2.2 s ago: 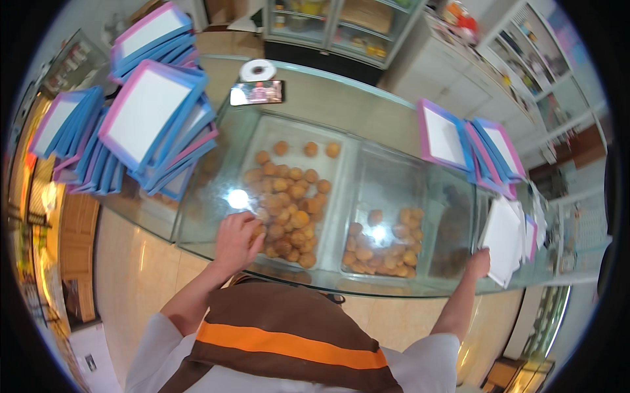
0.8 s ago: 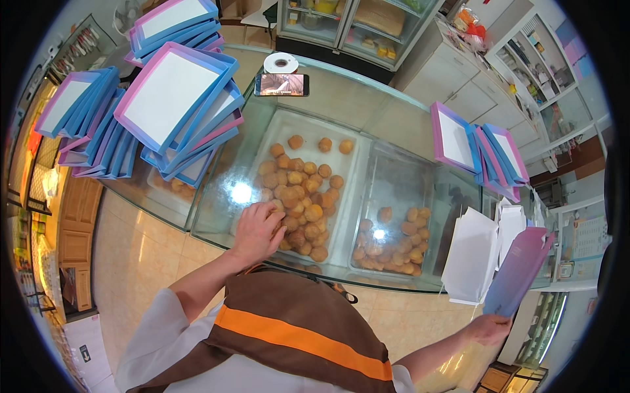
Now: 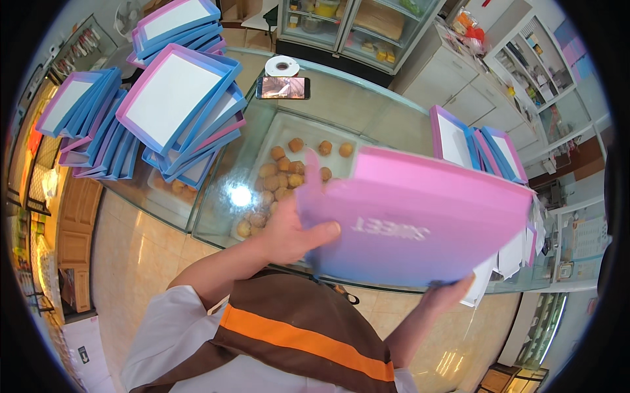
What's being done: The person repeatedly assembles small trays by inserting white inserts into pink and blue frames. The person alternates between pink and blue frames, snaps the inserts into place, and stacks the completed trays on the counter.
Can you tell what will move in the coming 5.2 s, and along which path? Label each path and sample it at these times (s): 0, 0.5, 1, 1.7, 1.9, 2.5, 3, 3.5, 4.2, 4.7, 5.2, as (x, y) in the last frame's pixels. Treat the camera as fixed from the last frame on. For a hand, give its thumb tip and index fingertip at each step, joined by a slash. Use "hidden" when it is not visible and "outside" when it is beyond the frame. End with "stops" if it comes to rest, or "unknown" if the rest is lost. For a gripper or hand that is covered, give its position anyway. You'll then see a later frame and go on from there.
pink and blue cardboard tray: (413, 218) (355, 205) (358, 271) (358, 256) (356, 251) (360, 246) (366, 229) (328, 205) (322, 188) (327, 186) (338, 184)
left hand: (334, 228)/(340, 190) (286, 203)/(288, 186) (267, 222)/(294, 210) (272, 253)/(262, 211) (277, 242)/(268, 231) (281, 222)/(290, 188) (288, 211)/(288, 204) (272, 247)/(275, 245) (303, 246)/(305, 242) (326, 251)/(327, 247) (331, 230)/(319, 227)
right hand: (468, 271)/(462, 265) (439, 239)/(427, 227) (447, 254)/(416, 225) (451, 259)/(436, 247) (444, 257)/(431, 260) (443, 257)/(428, 245) (451, 246)/(440, 246) (356, 267)/(354, 262) (355, 250)/(339, 228) (347, 258)/(349, 243) (363, 238)/(381, 216)

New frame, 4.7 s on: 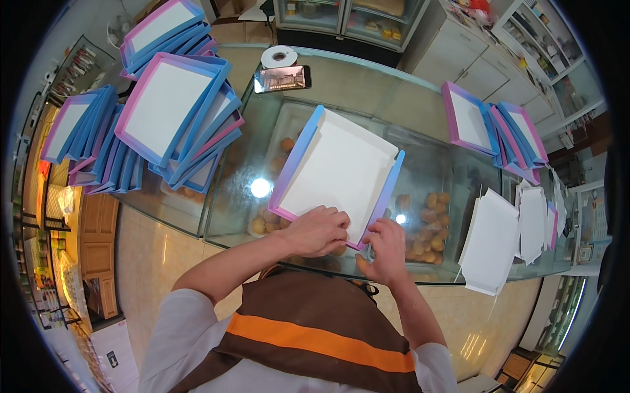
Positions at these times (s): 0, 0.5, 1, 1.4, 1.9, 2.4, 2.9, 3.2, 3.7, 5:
pink and blue cardboard tray: (338, 177) (346, 178) (368, 199) (361, 238) (362, 236) (359, 233) (359, 234) (359, 219) (343, 202) (356, 185)
left hand: (341, 245)/(341, 241) (341, 226)/(329, 224) (278, 215)/(303, 181) (291, 209)/(296, 171) (292, 213)/(285, 207) (292, 206)/(290, 190) (292, 210)/(296, 203) (283, 210)/(288, 210) (293, 239)/(298, 236) (346, 242)/(345, 237)
right hand: (363, 251)/(364, 236) (376, 233)/(394, 209) (456, 218)/(439, 198) (460, 243)/(417, 223) (449, 247)/(437, 247) (439, 251)/(434, 236) (437, 249)/(422, 241) (435, 254)/(427, 244) (372, 257)/(366, 246) (370, 254)/(374, 249)

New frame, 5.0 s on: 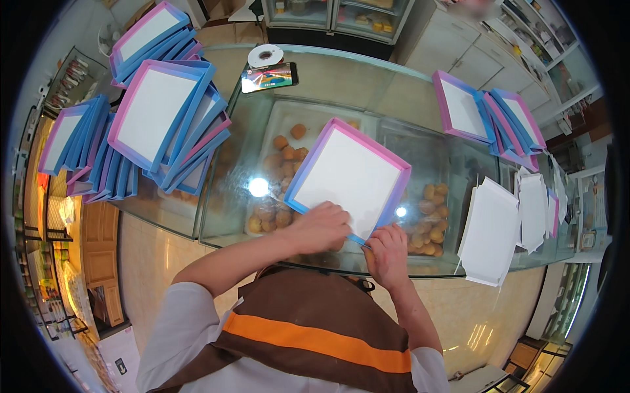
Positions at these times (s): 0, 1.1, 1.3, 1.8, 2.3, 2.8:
pink and blue cardboard tray: (348, 181) (446, 87) (458, 98) (465, 105) stops
flat pink and white tray blank: (489, 233) (489, 233) (489, 233) (487, 225) (494, 236) (470, 208)
left hand: (341, 239)/(339, 234) (291, 241)/(285, 222) (291, 241)/(285, 222) (290, 243)/(285, 223) (286, 239)/(283, 220) (330, 212)/(306, 164)
right hand: (366, 249)/(369, 245) (442, 121)/(447, 118) (450, 120)/(456, 116) (469, 206)/(484, 205) (468, 232)/(469, 237) (495, 281)/(495, 268)

